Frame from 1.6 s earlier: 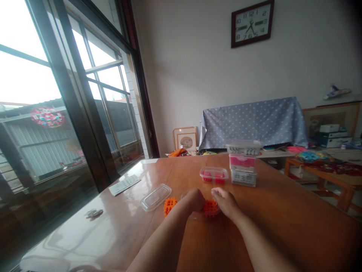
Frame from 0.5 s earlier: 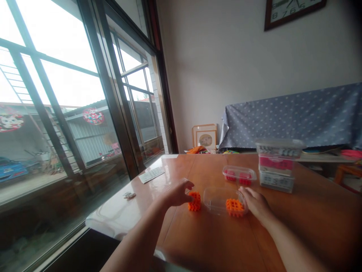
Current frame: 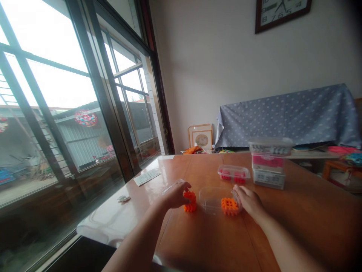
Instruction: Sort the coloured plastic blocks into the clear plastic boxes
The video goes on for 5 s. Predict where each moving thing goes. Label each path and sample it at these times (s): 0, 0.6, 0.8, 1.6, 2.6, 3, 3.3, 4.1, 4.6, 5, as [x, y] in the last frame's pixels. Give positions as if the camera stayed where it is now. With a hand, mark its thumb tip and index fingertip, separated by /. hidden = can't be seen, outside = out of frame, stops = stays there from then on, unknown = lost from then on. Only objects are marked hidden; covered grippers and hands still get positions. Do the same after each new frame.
orange lattice block: [189, 197] [226, 196] [228, 197] [229, 202] stops
orange lattice block: hidden [189, 196] [189, 196] [189, 196] [190, 198] [195, 191] [213, 195] [212, 201] stops
left hand: [188, 202]/[190, 189] [230, 205]/[228, 192] [232, 205]/[230, 193] [228, 199]/[227, 192] [189, 206]/[191, 192] [195, 197]/[196, 186] [214, 203]/[214, 193] [212, 207]/[212, 198] unknown

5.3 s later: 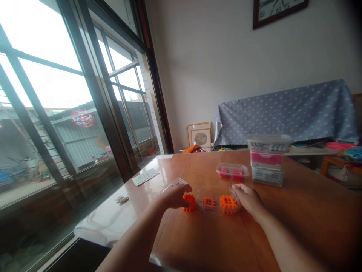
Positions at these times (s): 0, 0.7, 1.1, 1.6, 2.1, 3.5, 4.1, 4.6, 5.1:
clear plastic box: [219, 200] [219, 200] [219, 200] [219, 200] [219, 200] [219, 200] [215, 201] [211, 204] [214, 205]
orange lattice block: [189, 199] [204, 187] [211, 197] [208, 200] [208, 200] hidden hidden hidden hidden
orange lattice block: hidden [191, 204] [191, 204] [191, 204] [190, 199] [211, 200] [206, 207] stops
left hand: [188, 207]/[192, 192] [206, 197]/[207, 184] [213, 206]/[215, 193] [202, 194]/[205, 188] [188, 208]/[191, 196] [207, 196]/[209, 190] [203, 217]/[199, 201] [199, 219]/[200, 205] [200, 218]/[201, 207]
right hand: [234, 187]/[233, 190] [234, 186]/[232, 190] [235, 185]/[232, 190] [235, 185]/[232, 189] [234, 186]/[233, 191] [235, 184]/[233, 190] [233, 189]/[230, 182] [223, 199]/[220, 197] [228, 214]/[227, 214]

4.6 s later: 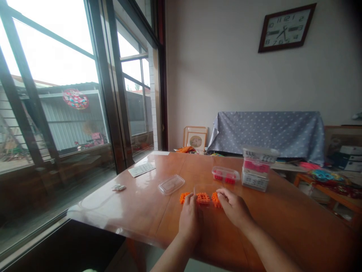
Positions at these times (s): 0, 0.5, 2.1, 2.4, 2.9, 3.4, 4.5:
clear plastic box: [210, 198] [212, 199] [214, 207] [215, 206] [215, 205] [217, 203] [217, 203]
orange lattice block: [184, 196] [184, 196] [184, 196] [184, 196] [184, 196] [190, 200] [197, 188]
left hand: [197, 210]/[199, 198] [199, 210]/[200, 201] [199, 213]/[202, 202] [199, 213]/[201, 201] [196, 210]/[198, 200] [187, 207]/[186, 195] [195, 195]/[196, 186]
right hand: [220, 195]/[217, 193] [222, 208]/[220, 208] [204, 196]/[208, 198] [205, 198]/[209, 200] [213, 193]/[213, 197] [251, 201]/[249, 199] [245, 201]/[244, 200]

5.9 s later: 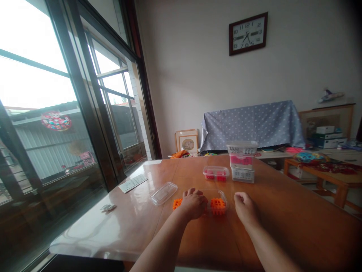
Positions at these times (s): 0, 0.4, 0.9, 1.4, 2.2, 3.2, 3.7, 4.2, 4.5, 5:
orange lattice block: [178, 202] [178, 202] [183, 204] [189, 189] [200, 199] [199, 201] [199, 201] hidden hidden hidden
orange lattice block: hidden hidden hidden [180, 204] [180, 204] [182, 203] [181, 193] [199, 198] stops
left hand: [205, 204]/[209, 205] [189, 194]/[193, 192] [184, 210]/[188, 198] [189, 196]/[190, 187] [199, 202]/[203, 199] [179, 210]/[184, 196] [180, 200]/[182, 190] [197, 205]/[198, 196] [196, 203]/[201, 196] [176, 207]/[179, 196]

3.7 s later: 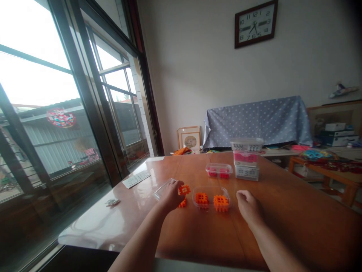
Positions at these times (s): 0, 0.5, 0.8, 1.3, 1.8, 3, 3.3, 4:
orange lattice block: [184, 190] [201, 195] [202, 196] [202, 197] [202, 197] hidden hidden hidden
orange lattice block: [182, 202] [182, 202] [182, 202] [181, 200] [181, 193] [201, 196] stops
orange lattice block: hidden hidden hidden hidden [183, 204] [183, 204] [183, 204] [186, 191]
left hand: [182, 197]/[185, 187] [199, 202]/[201, 193] [199, 199]/[203, 193] [178, 203]/[181, 192] [182, 200]/[183, 190] [196, 197]/[199, 191] [181, 199]/[185, 194] [187, 197]/[188, 191]

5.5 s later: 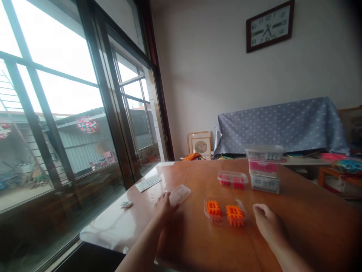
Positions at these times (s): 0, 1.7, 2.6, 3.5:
clear plastic lid: [177, 196] [189, 185] [229, 205] [226, 206]
left hand: [177, 204]/[170, 194] [179, 184]/[179, 186] [216, 191]/[213, 193] [210, 197]/[209, 205]
right hand: [254, 208]/[253, 208] [253, 208]/[252, 210] [255, 204]/[253, 210] [248, 205]/[246, 203]

